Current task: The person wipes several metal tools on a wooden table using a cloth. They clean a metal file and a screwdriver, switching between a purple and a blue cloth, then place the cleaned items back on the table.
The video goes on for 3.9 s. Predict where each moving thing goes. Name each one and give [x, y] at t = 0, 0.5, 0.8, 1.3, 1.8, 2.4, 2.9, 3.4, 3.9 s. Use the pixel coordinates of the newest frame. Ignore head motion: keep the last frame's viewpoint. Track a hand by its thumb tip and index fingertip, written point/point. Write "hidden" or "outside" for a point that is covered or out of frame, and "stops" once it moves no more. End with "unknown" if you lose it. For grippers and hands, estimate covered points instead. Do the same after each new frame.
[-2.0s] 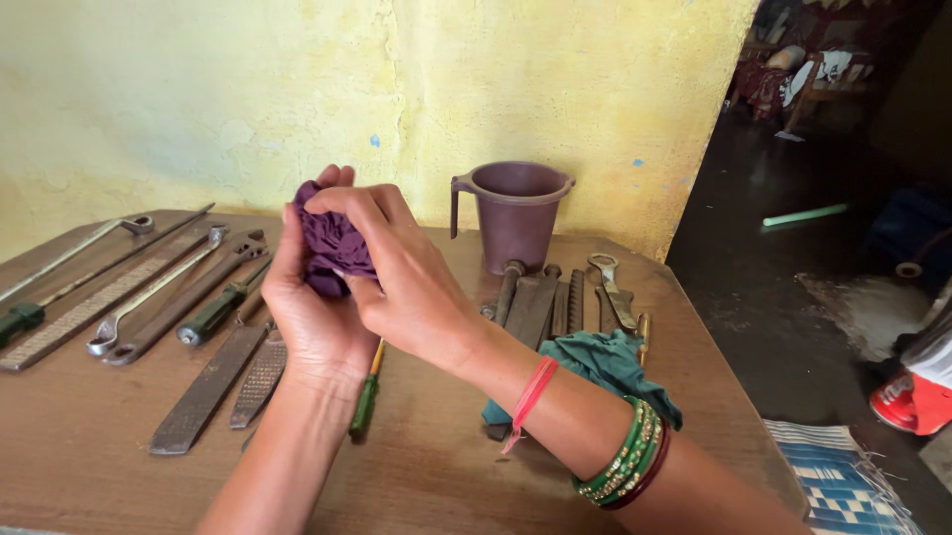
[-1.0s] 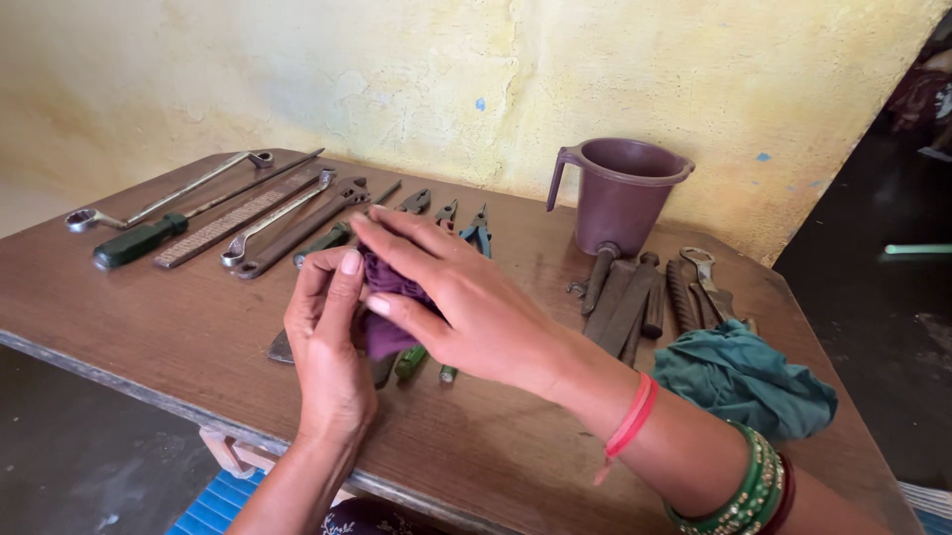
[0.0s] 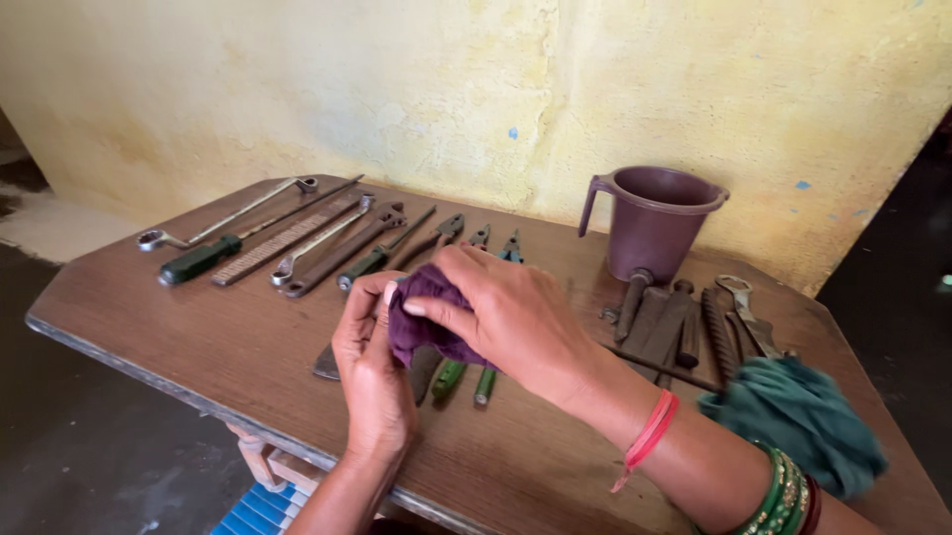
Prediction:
purple cloth: [428, 320] [517, 296] [442, 262] [494, 295] [428, 277] [487, 277] [502, 313] [439, 314] [511, 260]
long screwdriver with blue and yellow handle: [498, 320] [468, 284] [442, 282] [481, 291] [472, 293] [471, 295] [463, 298] [499, 311] [475, 306]
left hand: [391, 289]/[406, 284] [353, 285]/[373, 270] [392, 286]/[404, 260] [418, 292]/[429, 266] [405, 299]/[415, 279] [428, 304]/[423, 273] [421, 300]/[409, 267] [415, 299]/[409, 277] [401, 296]/[402, 265]
right hand: [422, 305]/[425, 270] [513, 290]/[463, 251] [433, 313]/[403, 251] [468, 247]/[463, 238] [428, 316]/[396, 279] [477, 238]/[470, 206] [503, 317]/[467, 269] [437, 325]/[422, 252] [501, 239]/[493, 182]

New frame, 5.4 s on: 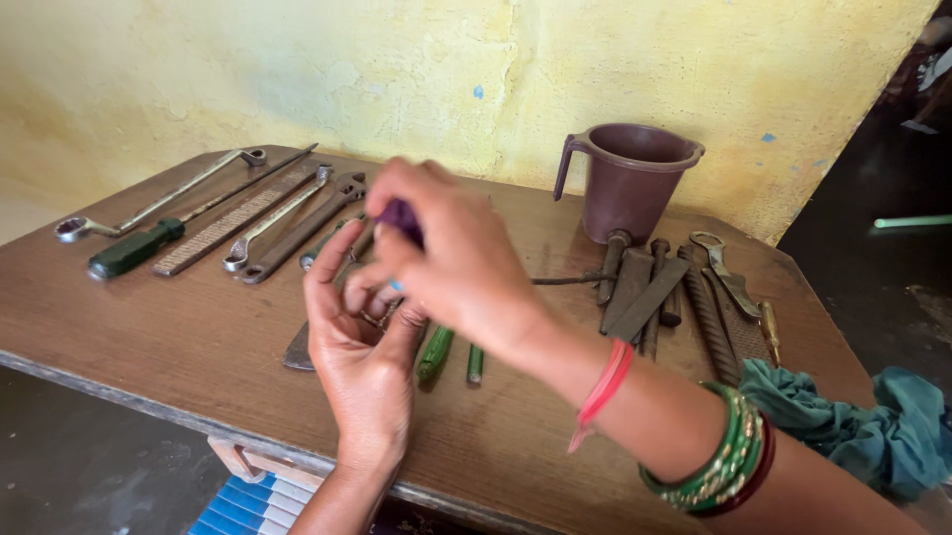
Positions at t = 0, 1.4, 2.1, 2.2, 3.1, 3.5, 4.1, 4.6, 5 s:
purple cloth: [400, 223] [469, 268] [506, 253] [469, 253] [428, 254] [465, 275] [459, 273] [506, 262] [464, 282]
long screwdriver with blue and yellow handle: [461, 284] [436, 269] [469, 274] [433, 265] [446, 273] [435, 264] [434, 267] [473, 273] [442, 269]
left hand: [423, 296]/[355, 230] [394, 277]/[374, 236] [393, 275]/[381, 230] [400, 276]/[387, 230] [403, 278]/[388, 234] [406, 278]/[393, 241] [413, 283]/[399, 243] stops
right hand: [382, 238]/[383, 227] [437, 281]/[426, 228] [478, 262]/[484, 214] [436, 272]/[443, 234] [413, 271]/[415, 235] [450, 291]/[454, 268] [434, 290]/[442, 259] [472, 272]/[488, 249] [445, 292]/[453, 268]

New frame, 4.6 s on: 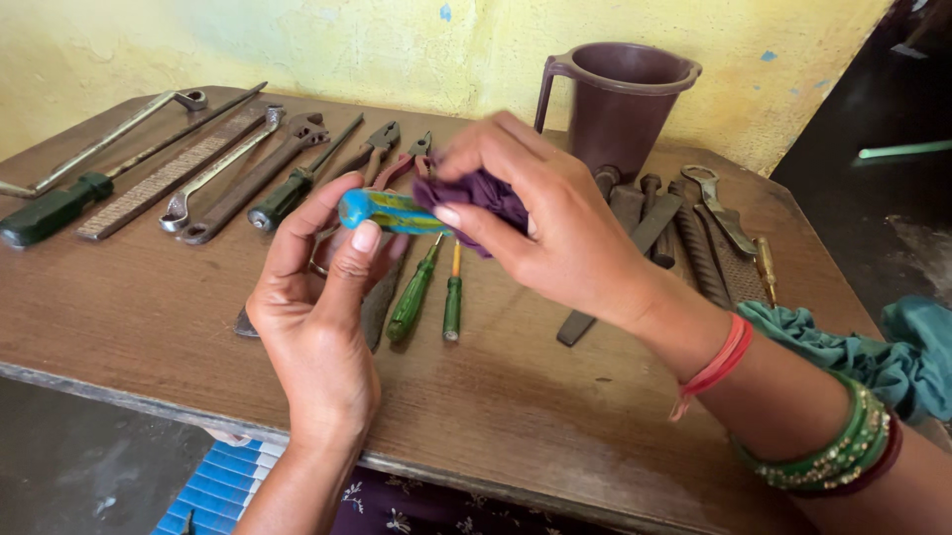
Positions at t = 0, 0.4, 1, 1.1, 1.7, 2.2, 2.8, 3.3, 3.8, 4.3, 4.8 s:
purple cloth: [476, 202] [426, 228] [415, 222] [429, 225] [415, 222] [480, 230] [483, 224] [459, 246] [509, 240] [534, 162] [561, 122]
long screwdriver with blue and yellow handle: [439, 217] [400, 213] [398, 211] [395, 213] [399, 212] [425, 219] [431, 215] [421, 240] [456, 228] [506, 155] [524, 143]
left hand: [372, 232]/[352, 188] [372, 233]/[353, 187] [366, 232]/[348, 182] [366, 232]/[349, 182] [367, 232]/[352, 181] [370, 232]/[345, 186] [385, 242]/[358, 187] [375, 231]/[375, 212] [399, 206]/[399, 192] [463, 169]/[472, 164] [502, 150]/[488, 155]
right hand: [436, 215]/[453, 186] [403, 240]/[411, 211] [390, 243]/[402, 210] [404, 243]/[418, 213] [396, 229]/[398, 186] [452, 237]/[462, 209] [458, 226]/[457, 198] [444, 251]/[441, 231] [472, 215]/[467, 228] [534, 181]/[533, 144] [534, 136]/[540, 109]

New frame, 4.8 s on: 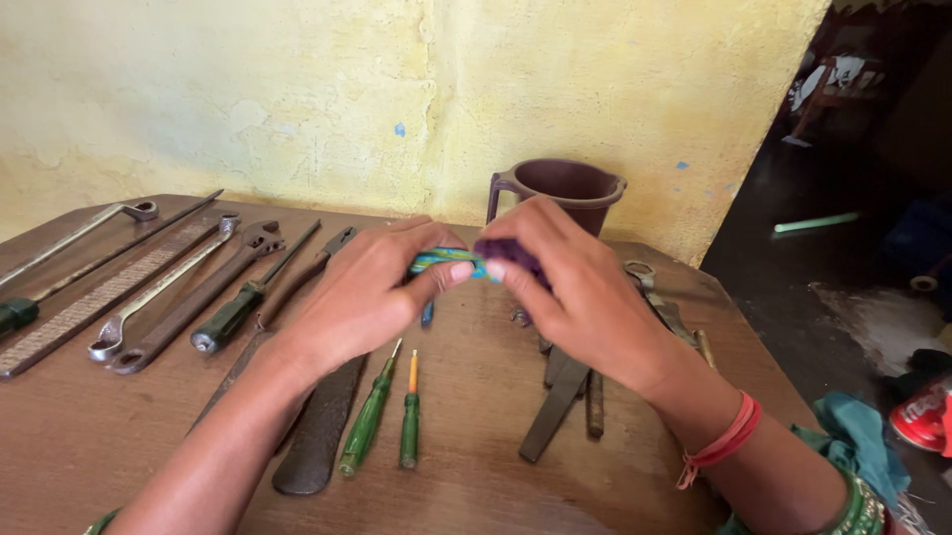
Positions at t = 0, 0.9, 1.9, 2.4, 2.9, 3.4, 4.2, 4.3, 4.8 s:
purple cloth: [510, 256] [463, 274] [463, 287] [492, 288] [452, 301] [542, 232] [483, 299] [486, 292] [574, 202]
long screwdriver with blue and yellow handle: [479, 266] [477, 295] [471, 296] [474, 301] [462, 307] [496, 275] [477, 293] [474, 286] [490, 279]
left hand: [459, 276]/[446, 274] [453, 292]/[457, 299] [440, 284]/[456, 287] [463, 294]/[458, 282] [438, 283]/[455, 290] [439, 265]/[449, 285] [473, 306]/[452, 256] [470, 305]/[448, 264] [477, 300]/[455, 283]
right hand: [487, 269]/[491, 244] [465, 285]/[456, 253] [469, 304]/[448, 267] [472, 295]/[469, 272] [464, 322]/[432, 278] [548, 198]/[555, 153] [487, 298]/[456, 248] [492, 295]/[469, 247] [580, 192]/[582, 135]

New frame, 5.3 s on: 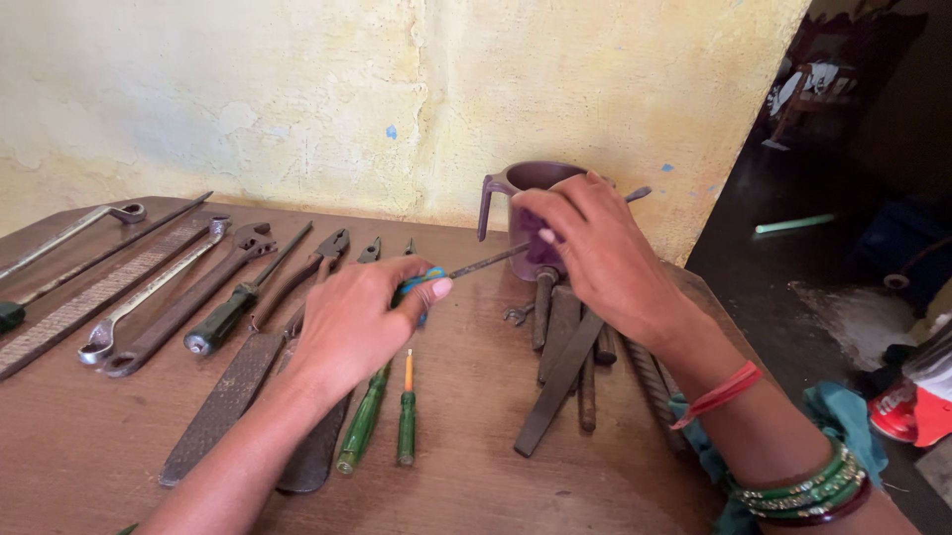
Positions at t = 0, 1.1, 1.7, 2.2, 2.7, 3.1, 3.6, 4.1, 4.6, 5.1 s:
purple cloth: [541, 235] [452, 275] [448, 281] [565, 206] [473, 278] [576, 201] [514, 240] [506, 229] [603, 187] [590, 208]
long screwdriver with blue and yellow handle: [473, 267] [491, 256] [490, 255] [472, 260] [477, 278] [471, 262] [473, 260] [460, 261] [474, 264] [475, 263]
left hand: [444, 286]/[429, 282] [421, 275]/[437, 223] [417, 282]/[425, 229] [413, 289]/[439, 230] [427, 287]/[448, 251] [415, 288]/[444, 227] [420, 283]/[442, 237] [421, 286]/[436, 241] [432, 296]/[451, 247] [427, 300]/[442, 262]
right hand: [547, 235]/[516, 197] [490, 264]/[433, 222] [483, 283]/[431, 240] [573, 201]/[565, 155] [489, 290]/[460, 246] [584, 213]/[560, 176] [525, 248]/[496, 201] [501, 282]/[444, 240] [598, 204]/[573, 147] [561, 236]/[519, 203]

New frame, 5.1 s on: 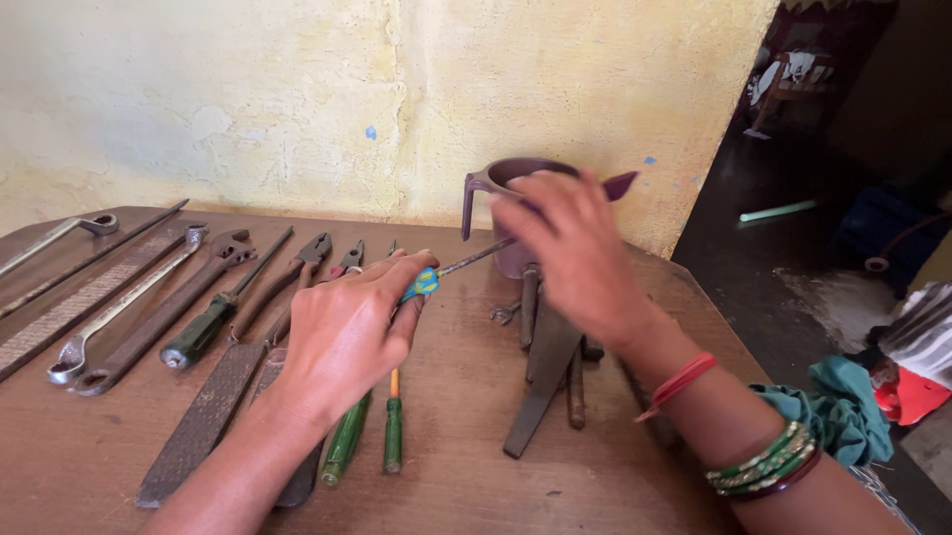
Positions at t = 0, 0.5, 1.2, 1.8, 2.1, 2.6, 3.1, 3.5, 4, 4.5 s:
purple cloth: [573, 205] [567, 207] [586, 183] [527, 235] [547, 200] [518, 239] [508, 242] [546, 232] [465, 284] [593, 187]
long screwdriver with blue and yellow handle: [458, 265] [475, 286] [466, 269] [465, 269] [468, 275] [472, 268] [469, 273] [469, 267] [466, 281] [475, 267]
left hand: [410, 304]/[425, 265] [433, 312]/[447, 275] [433, 302]/[449, 252] [436, 308]/[434, 281] [443, 311]/[445, 279] [448, 302]/[441, 279] [438, 306]/[449, 284] [436, 295]/[454, 279] [432, 293]/[452, 289] [434, 289]/[456, 287]
right hand: [545, 234]/[501, 202] [589, 171]/[570, 131] [584, 205]/[555, 160] [545, 238]/[503, 194] [542, 220]/[512, 177] [512, 254]/[480, 215] [500, 261]/[463, 226] [549, 229]/[517, 195] [468, 289]/[423, 261] [599, 200]/[573, 157]

